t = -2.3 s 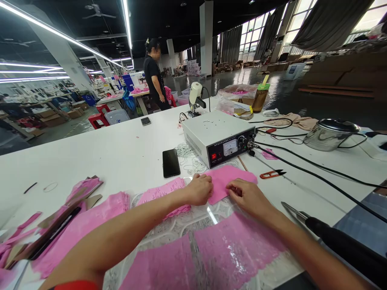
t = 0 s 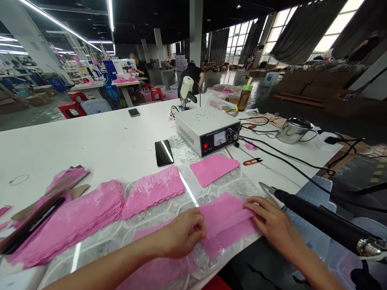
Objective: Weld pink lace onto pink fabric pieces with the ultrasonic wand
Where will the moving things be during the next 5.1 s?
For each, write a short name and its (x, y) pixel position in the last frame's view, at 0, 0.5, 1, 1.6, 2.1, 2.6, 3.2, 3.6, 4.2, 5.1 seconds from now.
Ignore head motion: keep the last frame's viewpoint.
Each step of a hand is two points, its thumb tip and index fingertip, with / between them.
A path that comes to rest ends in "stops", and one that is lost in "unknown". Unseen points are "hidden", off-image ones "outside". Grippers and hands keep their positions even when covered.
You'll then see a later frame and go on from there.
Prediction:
thin pink fabric piece: (229, 225) (235, 218) (235, 218) (235, 218) (235, 218) (221, 221) (225, 219) (233, 217) stops
thin pink fabric piece: (223, 213) (155, 267) (171, 254) (163, 257) (160, 258) (170, 219) stops
left hand: (200, 237)/(200, 240) (149, 216)/(162, 239) (135, 280)/(143, 255) (121, 270)/(127, 253) unknown
right hand: (254, 209)/(242, 206) (150, 255)/(139, 267) (196, 229)/(191, 234) (194, 233)/(187, 235) (188, 230)/(182, 230) (228, 207)/(221, 204) (264, 204)/(256, 201) (268, 212)/(266, 215) (264, 203)/(261, 207) (264, 210)/(263, 214)

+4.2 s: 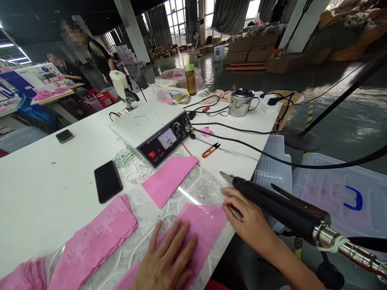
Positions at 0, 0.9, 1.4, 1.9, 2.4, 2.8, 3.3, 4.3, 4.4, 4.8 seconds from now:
black ultrasonic welding wand: (281, 210) (281, 210) (281, 210) (281, 210) (290, 201) (299, 192) (321, 216) (317, 215) (321, 223) (323, 243)
left hand: (188, 259)/(197, 237) (205, 254)/(213, 226) (204, 252)/(210, 223) (205, 253)/(210, 223) (204, 248)/(209, 222) (203, 247)/(209, 222) (206, 250)/(210, 222) (207, 253)/(211, 223) (207, 254)/(210, 223) (210, 259)/(209, 225)

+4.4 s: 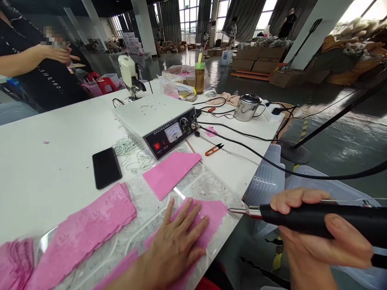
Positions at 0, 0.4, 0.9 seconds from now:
black ultrasonic welding wand: (327, 222) (329, 246) (326, 253)
right hand: (322, 208)/(305, 201) (332, 227)/(312, 214) (314, 227)/(299, 212)

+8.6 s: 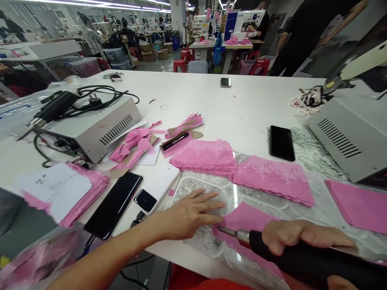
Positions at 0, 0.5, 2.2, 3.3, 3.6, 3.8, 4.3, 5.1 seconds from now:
black ultrasonic welding wand: (317, 264) outside hidden (321, 236) (332, 234) (343, 237) outside outside
left hand: (198, 218)/(220, 222) (205, 232)/(225, 231) (200, 245)/(217, 242) (199, 241)/(219, 239) (199, 244)/(219, 240) (201, 241)/(218, 238) unknown
right hand: (342, 274)/(310, 241) (362, 227)/(350, 210) unknown

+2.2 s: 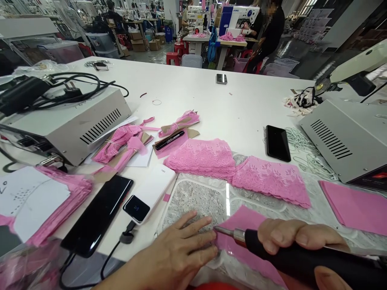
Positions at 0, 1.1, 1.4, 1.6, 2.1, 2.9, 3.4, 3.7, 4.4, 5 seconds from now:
black ultrasonic welding wand: hidden (343, 257) (351, 252) (367, 257) outside outside outside outside outside outside

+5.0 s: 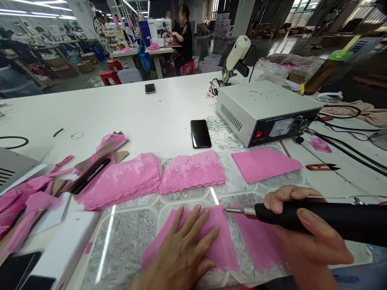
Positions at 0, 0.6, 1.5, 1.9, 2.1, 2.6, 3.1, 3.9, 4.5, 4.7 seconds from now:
black ultrasonic welding wand: (323, 219) (335, 235) (285, 228) (271, 227) (263, 226) (240, 227) (330, 245) (343, 254) (366, 285) (364, 285)
left hand: (211, 258)/(219, 229) (169, 248)/(180, 224) (168, 249)/(176, 225) (168, 248)/(176, 227) (168, 249)/(175, 228) (167, 250)/(174, 229) (164, 249)/(174, 228) stops
right hand: (299, 209)/(295, 199) (311, 225)/(305, 211) (269, 220)/(265, 207) (260, 219)/(260, 212) (255, 221)/(255, 211) (225, 218)/(226, 210) (299, 231)/(294, 218) (301, 235)/(298, 225) (336, 270)/(326, 254) (331, 268)/(321, 252)

